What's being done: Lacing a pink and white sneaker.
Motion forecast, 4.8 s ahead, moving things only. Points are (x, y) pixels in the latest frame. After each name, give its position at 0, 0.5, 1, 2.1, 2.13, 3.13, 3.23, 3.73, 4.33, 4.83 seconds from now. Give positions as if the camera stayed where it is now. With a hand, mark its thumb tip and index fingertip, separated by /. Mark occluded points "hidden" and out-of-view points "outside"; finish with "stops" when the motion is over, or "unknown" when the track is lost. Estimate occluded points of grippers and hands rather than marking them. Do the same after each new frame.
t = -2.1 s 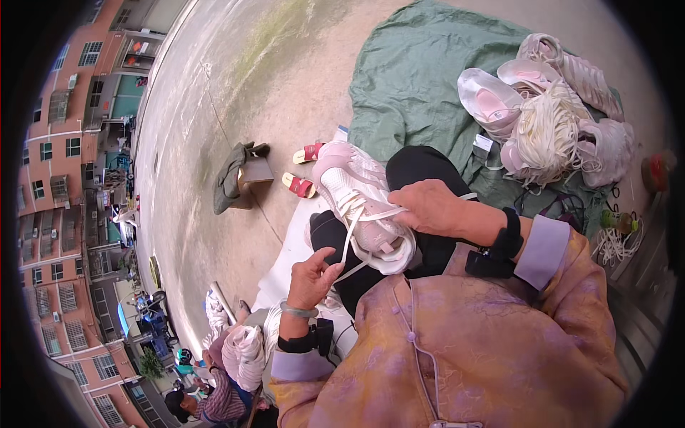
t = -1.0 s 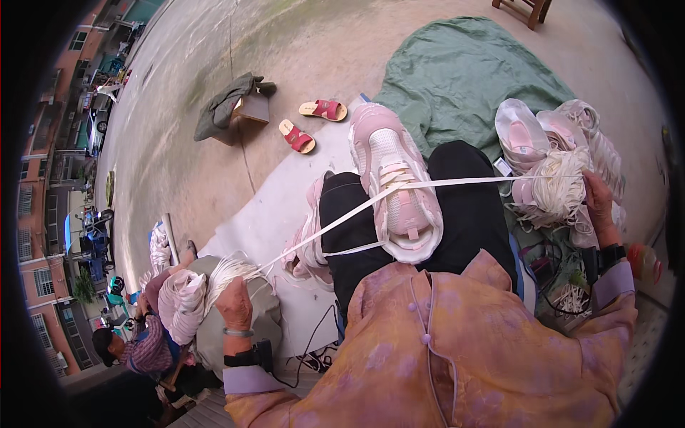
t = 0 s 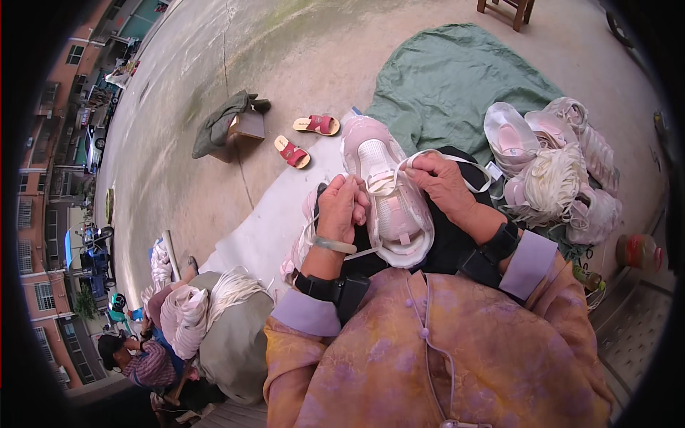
pink and white sneaker: (386, 190) (388, 192) (388, 192) (330, 189) (328, 189) (299, 187) (298, 186) (295, 186) (300, 181) (345, 182)
white flat shoelace: (384, 182) (385, 186) (385, 188) (337, 159) (336, 158) (310, 153) (309, 152) (306, 152) (313, 150) (332, 154)
left hand: (353, 176)/(360, 182) (353, 214)/(357, 215) (349, 211)/(348, 214) (314, 192)/(314, 192) (312, 191)/(311, 191) (288, 184)/(292, 184) (286, 184)/(291, 184) (283, 181)/(290, 183) (288, 189)/(295, 188) (323, 197)/(323, 191)
right hand: (409, 176)/(407, 173) (417, 182)/(416, 181) (404, 191)/(410, 185) (542, 291)/(542, 291) (538, 291)/(538, 292) (518, 275)/(531, 290) (518, 276)/(531, 290) (518, 277)/(531, 289) (532, 262)/(537, 267) (431, 190)/(439, 184)

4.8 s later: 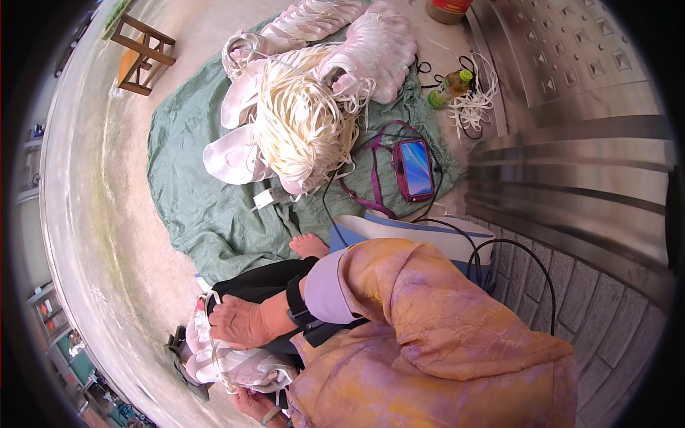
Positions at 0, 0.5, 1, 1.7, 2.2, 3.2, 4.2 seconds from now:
white flat shoelace: (214, 348) (233, 366) (236, 373) (231, 363) (232, 368) (229, 366) (234, 359)
left hand: (236, 384)/(233, 379) (237, 381)/(238, 379) (247, 381)/(243, 380) (240, 371)/(236, 371) (248, 371)/(243, 378) (250, 366)/(232, 364) (239, 368)/(231, 365)
right hand: (233, 340)/(229, 331) (253, 370)/(240, 364) (260, 375)/(243, 383) (254, 359)/(235, 368) (250, 368)/(238, 374) (240, 367)/(237, 366) (255, 335)/(237, 343)

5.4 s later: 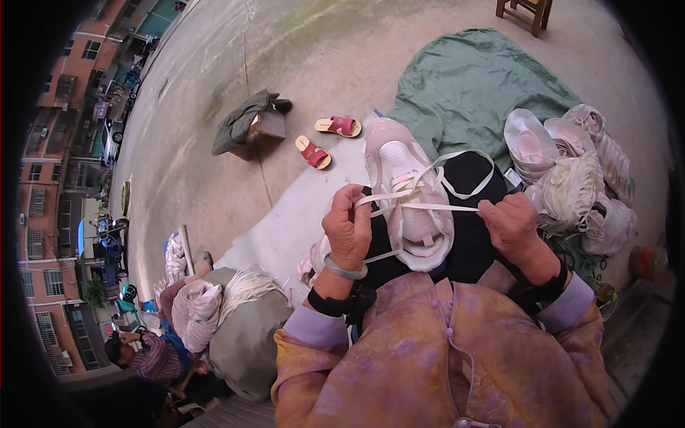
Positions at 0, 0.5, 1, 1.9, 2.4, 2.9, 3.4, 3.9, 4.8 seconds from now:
white flat shoelace: (409, 195) (411, 198) (416, 170) (409, 177) (423, 170) (399, 199) (410, 196) (415, 195) (415, 185)
left hand: (364, 200)/(360, 188) (397, 212)/(388, 193) (383, 211)/(377, 199) (403, 205)/(403, 194) (412, 195)/(411, 185) (267, 278)/(266, 278) (371, 241)/(362, 225) (408, 228)/(397, 211) (402, 206)/(397, 202)
right hand: (489, 215)/(488, 211) (546, 233)/(547, 223) (393, 216)/(401, 195) (414, 214)/(417, 199) (401, 207)/(408, 194) (431, 214)/(430, 190) (436, 201)/(442, 174) (438, 197)/(441, 193) (430, 199)/(438, 167)

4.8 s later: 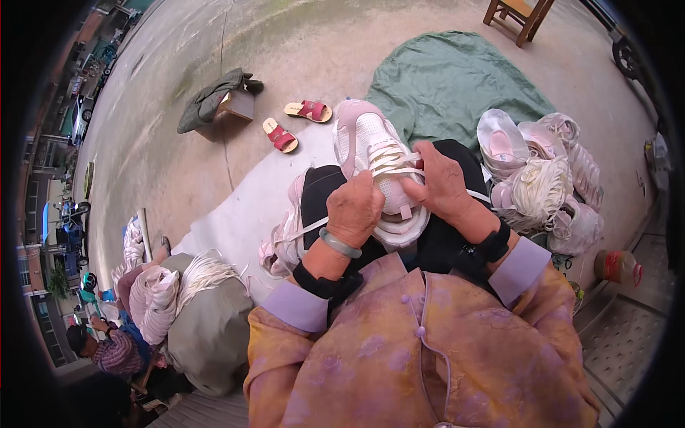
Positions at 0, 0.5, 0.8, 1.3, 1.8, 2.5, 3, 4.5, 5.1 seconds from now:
left hand: (376, 185)/(371, 181) (326, 212)/(322, 214) (340, 233)/(338, 226) (331, 209)/(322, 200) (311, 217)/(311, 208) (389, 222)/(387, 218) (400, 214)/(402, 206) (381, 203)/(377, 202) (152, 185)/(158, 179)
right hand: (405, 181)/(415, 149) (405, 187)/(406, 156) (404, 186)/(406, 156) (409, 188)/(416, 171) (417, 152)/(418, 148) (621, 82)/(600, 53) unknown

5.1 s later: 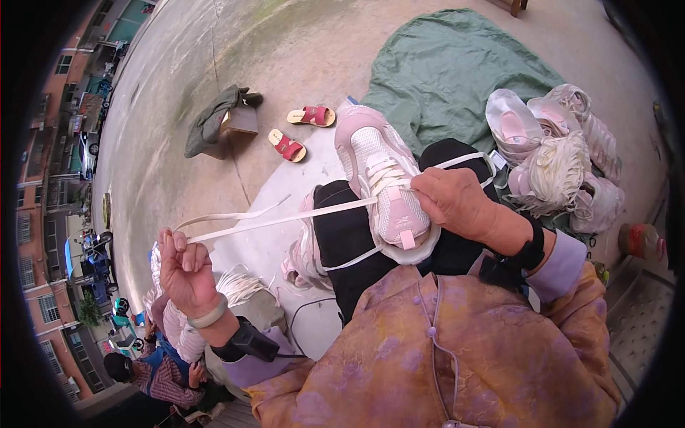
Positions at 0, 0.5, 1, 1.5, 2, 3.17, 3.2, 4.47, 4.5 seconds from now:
left hand: (163, 238)/(167, 232) (170, 258)/(175, 262) (190, 262)/(195, 267) (212, 267)/(215, 267) (217, 269)/(218, 267) (385, 209)/(389, 196) (386, 208)/(389, 196) (366, 218)/(368, 209) (356, 222)/(357, 214)
right hand: (422, 195)/(420, 189) (421, 199)/(420, 190) (417, 194)/(422, 191) (415, 196)/(419, 192) (404, 198)/(404, 194) (402, 193)/(402, 188) (402, 193)/(402, 188) (432, 174)/(428, 157) (428, 180)/(424, 161)

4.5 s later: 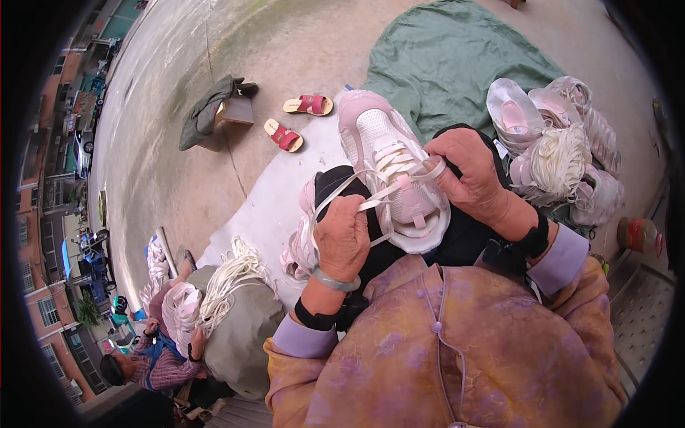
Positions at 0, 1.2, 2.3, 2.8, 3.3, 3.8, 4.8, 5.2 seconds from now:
white flat shoelace: (396, 171) (396, 170) (382, 173) (374, 177) (376, 177) (372, 171) (369, 174) (388, 180)
left hand: (358, 211)/(360, 203) (394, 211)/(396, 205) (371, 209)/(371, 212) (318, 202)/(324, 206) (386, 197)/(385, 194) (388, 193)/(386, 184) (399, 190)/(397, 176) (403, 180)/(397, 177)
right hand: (435, 166)/(431, 147) (432, 192)/(432, 166) (391, 211)/(383, 194) (373, 208)/(379, 204) (377, 172)/(387, 180) (375, 169)/(385, 181) (378, 172)/(386, 181) (410, 191)/(409, 177)

